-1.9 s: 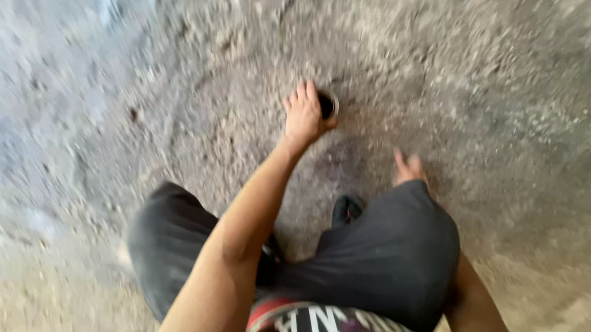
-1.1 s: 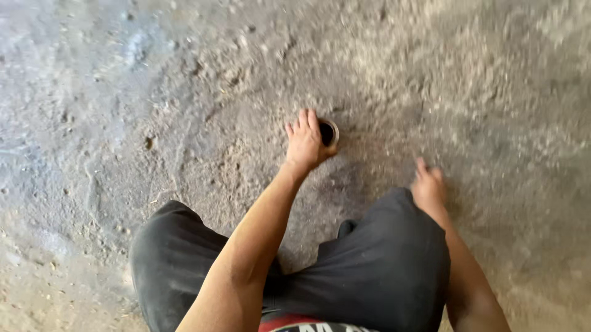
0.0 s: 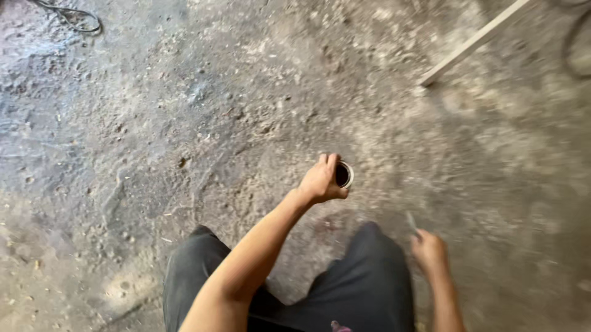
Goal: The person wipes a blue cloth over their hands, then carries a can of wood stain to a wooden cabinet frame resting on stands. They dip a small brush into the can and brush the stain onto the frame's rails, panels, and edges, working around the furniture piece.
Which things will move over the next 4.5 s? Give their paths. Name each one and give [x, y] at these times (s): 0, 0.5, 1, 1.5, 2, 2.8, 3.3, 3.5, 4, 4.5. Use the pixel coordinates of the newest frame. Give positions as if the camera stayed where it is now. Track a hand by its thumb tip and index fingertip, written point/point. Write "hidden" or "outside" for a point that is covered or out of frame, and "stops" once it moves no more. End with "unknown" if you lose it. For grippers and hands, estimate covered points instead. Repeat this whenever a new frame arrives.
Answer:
open yellow can of wood stain: [342, 174] outside hidden hidden hidden hidden hidden hidden hidden hidden
small black-handled knife: [413, 225] [350, 257] hidden hidden hidden hidden hidden hidden hidden hidden
left hand: [347, 193]/[340, 158] outside unknown
right hand: [409, 230]/[413, 223] [357, 283]/[342, 286] unknown

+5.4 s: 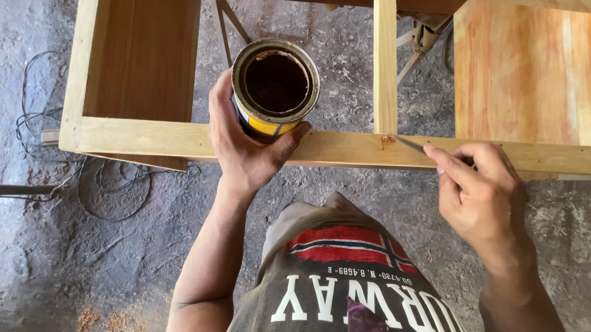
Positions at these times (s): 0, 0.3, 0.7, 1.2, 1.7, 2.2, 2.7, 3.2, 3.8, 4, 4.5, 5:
open yellow can of wood stain: [273, 90] [276, 95] [274, 97] [268, 99] [263, 97] [267, 96] [317, 107] [327, 111] [330, 114] [323, 107] [419, 113] [556, 114]
small black-handled knife: [420, 148] [413, 151] [396, 165] [451, 161] [434, 157] [503, 173] [519, 170] [512, 166] [559, 196] [564, 179] [553, 183] outside
left hand: [303, 125]/[237, 73] [306, 129]/[239, 77] [304, 130]/[238, 80] [302, 132]/[237, 83] [300, 131]/[232, 82] [301, 135]/[241, 81] [345, 150]/[285, 86] [352, 153]/[295, 87] [353, 154]/[299, 81] [347, 143]/[288, 87] [436, 159]/[354, 97] [531, 159]/[544, 74]
right hand: [439, 168]/[426, 153] [428, 171]/[420, 158] [426, 179]/[415, 162] [469, 178]/[461, 159] [455, 174]/[446, 160] [514, 191]/[510, 174] [533, 198]/[530, 177] [529, 193]/[527, 175] [568, 222]/[570, 203] [573, 209]/[574, 185] [584, 200]/[575, 179] outside

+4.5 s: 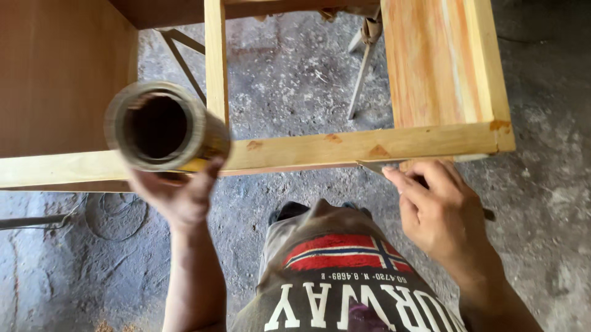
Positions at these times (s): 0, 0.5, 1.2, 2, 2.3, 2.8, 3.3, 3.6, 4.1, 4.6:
open yellow can of wood stain: [166, 130] [315, 111] [322, 115] [306, 109] [284, 117] [319, 127] [315, 118] [315, 118] [315, 118] [312, 128]
small black-handled knife: [380, 170] [458, 141] [442, 138] [424, 136] [461, 164] [442, 146] [438, 146] [436, 147] [438, 157] [499, 146]
left hand: [216, 164]/[137, 122] [329, 152]/[282, 80] [322, 140]/[293, 81] [311, 142]/[269, 81] [313, 153]/[257, 91] [326, 184]/[300, 93] outside/[354, 256] outside/[343, 280] [324, 172]/[269, 86] [330, 175]/[291, 104]
right hand: [412, 183]/[395, 164] [476, 159]/[471, 133] [344, 124]/[338, 108] [452, 144]/[453, 136] [481, 186]/[473, 164] [459, 167]/[454, 147] [456, 166]/[447, 147] [456, 165]/[447, 147] [460, 178]/[455, 157] [506, 180]/[503, 160]

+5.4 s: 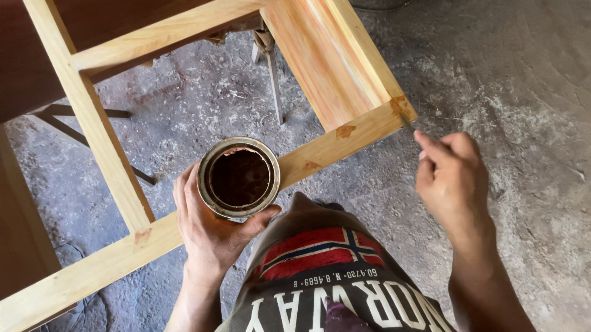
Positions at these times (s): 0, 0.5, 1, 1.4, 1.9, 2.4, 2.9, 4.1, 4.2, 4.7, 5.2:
open yellow can of wood stain: [239, 178] [239, 177] [245, 173] [213, 152] [224, 121] [224, 122] [220, 127] [221, 125] [219, 125] [216, 129] [203, 129]
small black-handled knife: [410, 128] [407, 113] [419, 94] [403, 46] [351, 17] [361, 7] [360, 33] outside outside outside outside
left hand: [280, 214]/[209, 161] [279, 212]/[207, 160] [276, 199]/[205, 153] [265, 167]/[175, 142] [262, 119]/[193, 135] [259, 120]/[193, 136] [252, 126]/[194, 137] [251, 124]/[192, 134] [250, 125]/[191, 135] [247, 122]/[185, 133] [237, 118]/[160, 128]
right hand: [428, 155]/[421, 136] [423, 140]/[415, 121] [437, 106]/[428, 94] [412, 51]/[406, 41] [375, 12]/[359, 5] [383, 0]/[368, 2] [378, 17]/[363, 17] outside outside outside outside

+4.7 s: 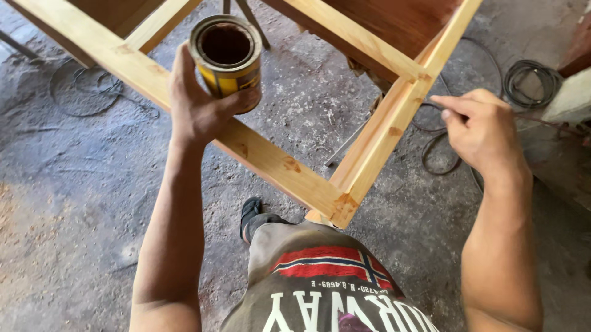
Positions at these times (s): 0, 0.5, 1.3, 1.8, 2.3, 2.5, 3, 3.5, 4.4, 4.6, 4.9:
open yellow can of wood stain: [227, 63] [219, 49] [86, 102] [64, 87] [51, 62] [24, 12] outside outside outside stops
small black-handled knife: [432, 103] [427, 131] hidden hidden [87, 52] [140, 15] [238, 20] [206, 36] [219, 33] [203, 34] [199, 30]
left hand: [257, 90]/[215, 45] [247, 76]/[203, 22] [113, 134]/[34, 62] [86, 118]/[20, 49] [78, 94]/[2, 21] [58, 46]/outside outside outside outside outside outside
right hand: [445, 111]/[436, 98] [450, 144]/[442, 128] [94, 104]/[72, 70] [64, 102]/[50, 74] [111, 49]/[93, 33] [151, 16]/outside [250, 29]/[243, 20] [225, 46]/[208, 31] [236, 40]/[222, 30] [223, 41]/[207, 30] [217, 42]/[204, 32]

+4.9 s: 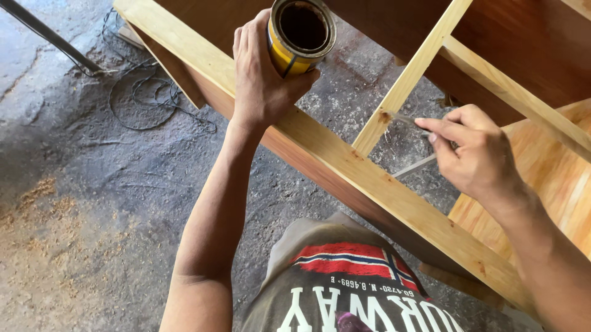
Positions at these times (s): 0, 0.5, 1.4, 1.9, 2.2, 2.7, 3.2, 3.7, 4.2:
open yellow can of wood stain: [299, 36] [299, 36] [300, 35] [297, 36] [297, 35] [297, 34] [297, 33] [285, 35] [285, 35]
small black-handled knife: [409, 121] [407, 130] [469, 47] [454, 55] [469, 56] [461, 53] [433, 82] [459, 179] [502, 240]
left hand: [312, 73]/[278, 10] [312, 73]/[279, 10] [315, 76]/[279, 13] [311, 78]/[278, 16] [312, 76]/[277, 14] [314, 75]/[277, 12] [313, 75]/[279, 13] [307, 76]/[270, 18] [312, 69]/[266, 11]
right hand: [432, 137]/[419, 126] [427, 141]/[413, 134] [489, 65]/[478, 55] [482, 62]/[474, 52] [480, 68]/[470, 58] [473, 69]/[464, 58] [462, 87]/[448, 77] [488, 206]/[473, 186] [517, 261]/[517, 241]

